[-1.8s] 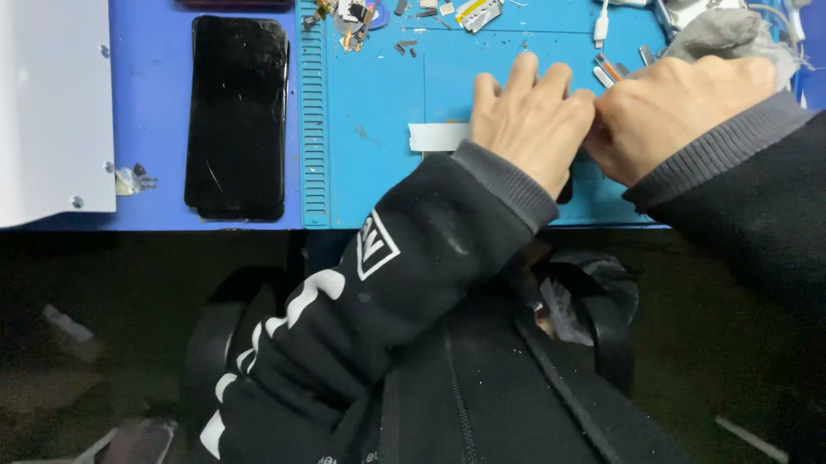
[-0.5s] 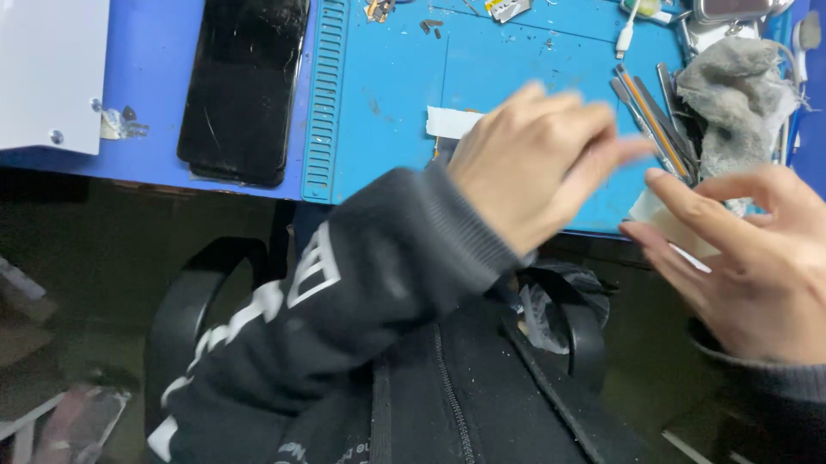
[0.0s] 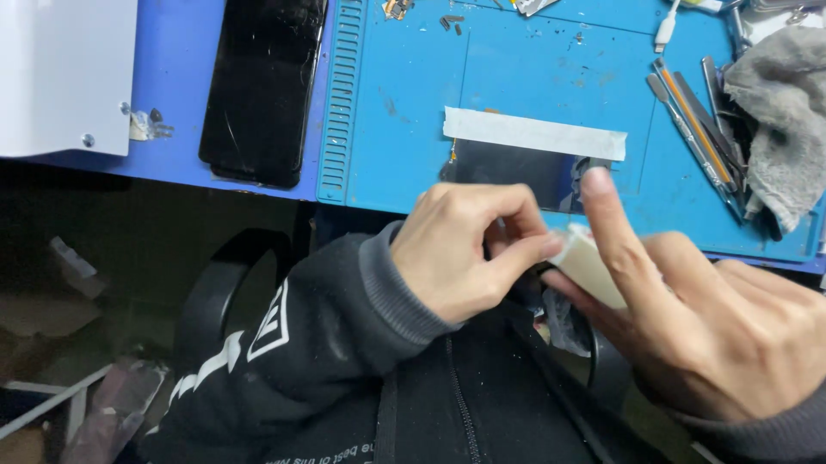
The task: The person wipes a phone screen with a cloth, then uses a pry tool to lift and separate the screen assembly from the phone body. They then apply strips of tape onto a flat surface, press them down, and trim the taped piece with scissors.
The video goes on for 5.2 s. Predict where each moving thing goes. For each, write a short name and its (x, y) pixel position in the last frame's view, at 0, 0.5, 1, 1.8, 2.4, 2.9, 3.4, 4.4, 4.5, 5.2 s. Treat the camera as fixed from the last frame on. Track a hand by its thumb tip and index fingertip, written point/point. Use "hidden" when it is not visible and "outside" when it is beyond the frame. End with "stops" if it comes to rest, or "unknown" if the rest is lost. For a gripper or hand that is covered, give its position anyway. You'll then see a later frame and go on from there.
roll of masking tape: (604, 268) (699, 252) (733, 221) (733, 206) (730, 206) (729, 203) (729, 203) (734, 205) (735, 206) (794, 211)
left hand: (556, 247)/(536, 247) (451, 182)/(433, 191) (447, 171)/(428, 184) (449, 171)/(423, 187) (450, 171)/(424, 186) (449, 169)/(424, 183) (450, 169)/(425, 183) (461, 169)/(431, 179) (468, 171)/(435, 179) (521, 269)/(528, 174)
right hand: (588, 289)/(590, 212) (673, 293)/(633, 247) (694, 229)/(672, 214) (684, 231)/(642, 198) (672, 241)/(635, 200) (668, 244)/(633, 200) (667, 244)/(633, 201) (664, 240)/(622, 199) (659, 243)/(620, 196) (667, 226)/(666, 181)

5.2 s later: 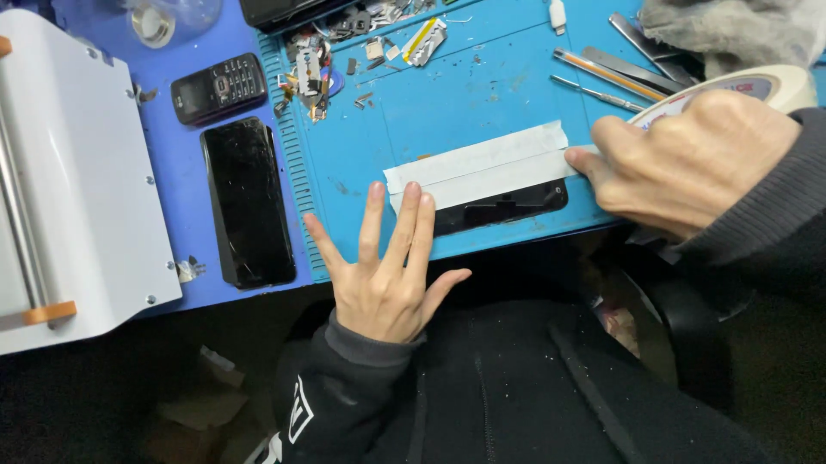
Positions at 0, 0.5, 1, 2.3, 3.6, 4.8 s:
roll of masking tape: (723, 113) (744, 108) (786, 88) (731, 102) (533, 273) (690, 148)
left hand: (471, 276)/(427, 198) (588, 260)/(574, 141) (594, 239)/(575, 140) (572, 135)/(572, 132) (463, 270)/(456, 272) (377, 240)/(365, 259)
right hand: (600, 181)/(586, 137) (613, 168)/(625, 125) (637, 159)/(636, 109) (613, 160)/(622, 133) (529, 306)/(485, 243) (672, 194)/(621, 188)

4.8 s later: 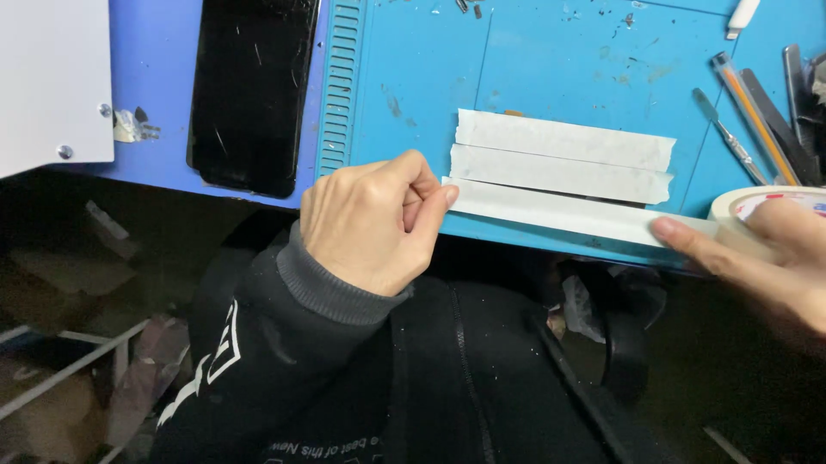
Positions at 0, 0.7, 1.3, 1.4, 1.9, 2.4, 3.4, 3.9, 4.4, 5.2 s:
roll of masking tape: (774, 223) (775, 223) (772, 223) (772, 223) (772, 223) (770, 224) (769, 224) (772, 225) (796, 216) outside
left hand: (451, 191)/(422, 206) (456, 193)/(426, 207) (455, 194)/(424, 208) (456, 194)/(425, 209) (455, 195)/(425, 207) (455, 196)/(425, 208) (453, 193)/(423, 208) (460, 192)/(422, 193) (478, 253)/(486, 188) (636, 334)/(696, 209)
right hand: (724, 257)/(680, 231) (754, 258)/(666, 225) (743, 267)/(657, 220) (741, 267)/(657, 222) (735, 272)/(655, 220) (730, 268)/(652, 219) (733, 270)/(652, 219) (727, 274)/(645, 216) (696, 250)/(654, 197) (709, 249)/(745, 194)

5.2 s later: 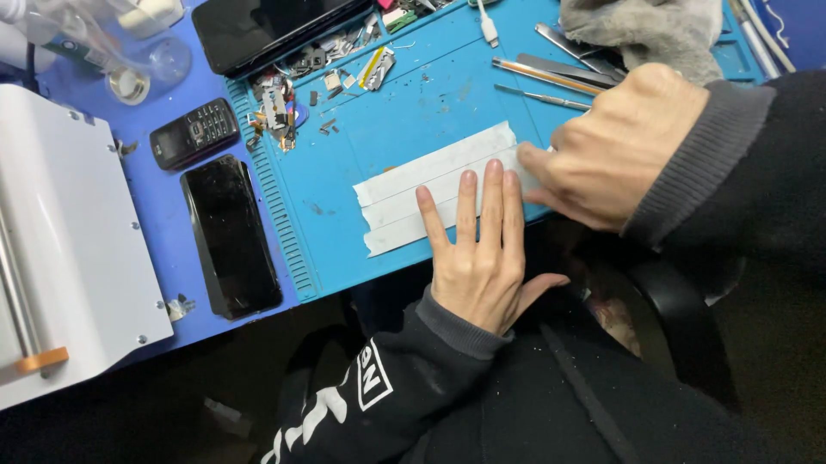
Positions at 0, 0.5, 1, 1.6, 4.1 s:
roll of masking tape: (641, 116) (668, 102) (668, 96) (615, 174) hidden
left hand: (562, 282)/(507, 176) (544, 244)/(520, 170) (524, 169)/(525, 151) (526, 160)/(526, 158) (468, 249)/(428, 159)
right hand: (549, 192)/(549, 144) (553, 170)/(575, 173) (568, 175)/(578, 162) (555, 234)/(549, 222) unknown

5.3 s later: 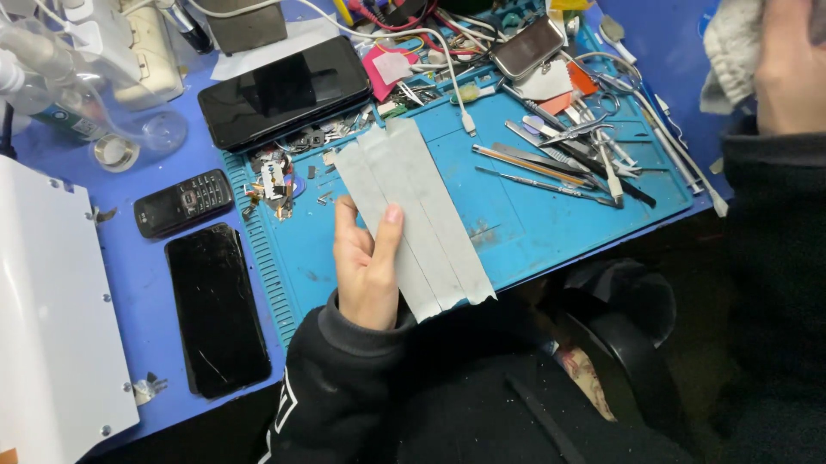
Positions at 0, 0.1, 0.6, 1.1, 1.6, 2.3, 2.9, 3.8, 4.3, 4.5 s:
phone screen panel with masking tape: (414, 219) (418, 228) (433, 238) (422, 260) (447, 280) (451, 280) (451, 282) (454, 290) stops
gray cloth: (733, 54) (697, 47) (502, 97) stops
small metal scissors: hidden hidden (573, 149) (575, 144) (527, 221) (505, 216) (503, 216) (516, 220) (518, 213) (510, 219)
left hand: (396, 213)/(386, 195) (397, 215)/(390, 191) (418, 230)/(401, 188) (417, 241)/(400, 197) (446, 249)/(458, 216) (448, 248)/(453, 213) (448, 252)/(455, 222) (457, 260)/(466, 222) (461, 263)/(468, 232) (462, 263)/(470, 237)
right hand: (749, 27)/(728, 33) (726, 31)/(716, 23) (604, 155)/(568, 134) (613, 145)/(584, 133) (541, 256)/(529, 213) (515, 252)/(510, 200) (519, 248)/(511, 202) (538, 236)/(518, 201) (546, 229)/(521, 200) (533, 236)/(511, 201)

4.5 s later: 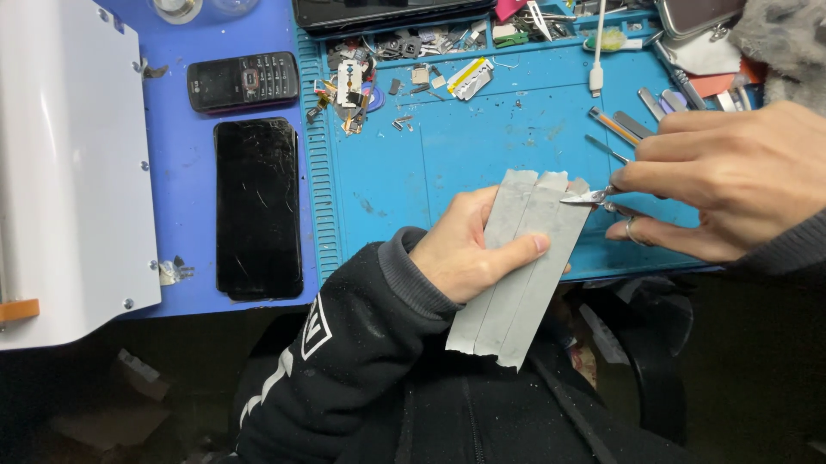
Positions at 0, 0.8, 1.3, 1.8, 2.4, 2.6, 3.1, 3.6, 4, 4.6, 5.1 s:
phone screen panel with masking tape: (518, 268) (522, 270) (521, 271) (521, 272) (522, 272) (522, 272) (519, 275) (543, 267) (545, 285) (550, 278) (538, 213)
small metal scissors: (609, 202) (604, 203) (594, 204) (584, 206) (581, 204) (585, 202) (576, 205) (624, 188) (625, 212) (685, 146) (611, 171)
left hand: (545, 243)/(560, 213) (546, 245)/(560, 216) (548, 247)/(564, 219) (551, 249)/(566, 216) (554, 251)/(569, 222) (556, 253)/(572, 223) (556, 261)/(576, 236) (552, 248)/(571, 209) (558, 264)/(584, 225) (558, 253)/(578, 210) (503, 209)/(458, 111)
right hand: (630, 231)/(620, 181) (626, 234)/(614, 186) (613, 239)/(612, 189) (607, 242)/(603, 193) (599, 242)/(598, 194) (609, 239)/(598, 191) (600, 247)/(594, 191) (648, 230)/(637, 188) (657, 247)/(644, 199) (689, 201)/(685, 159) (642, 207)/(639, 157)

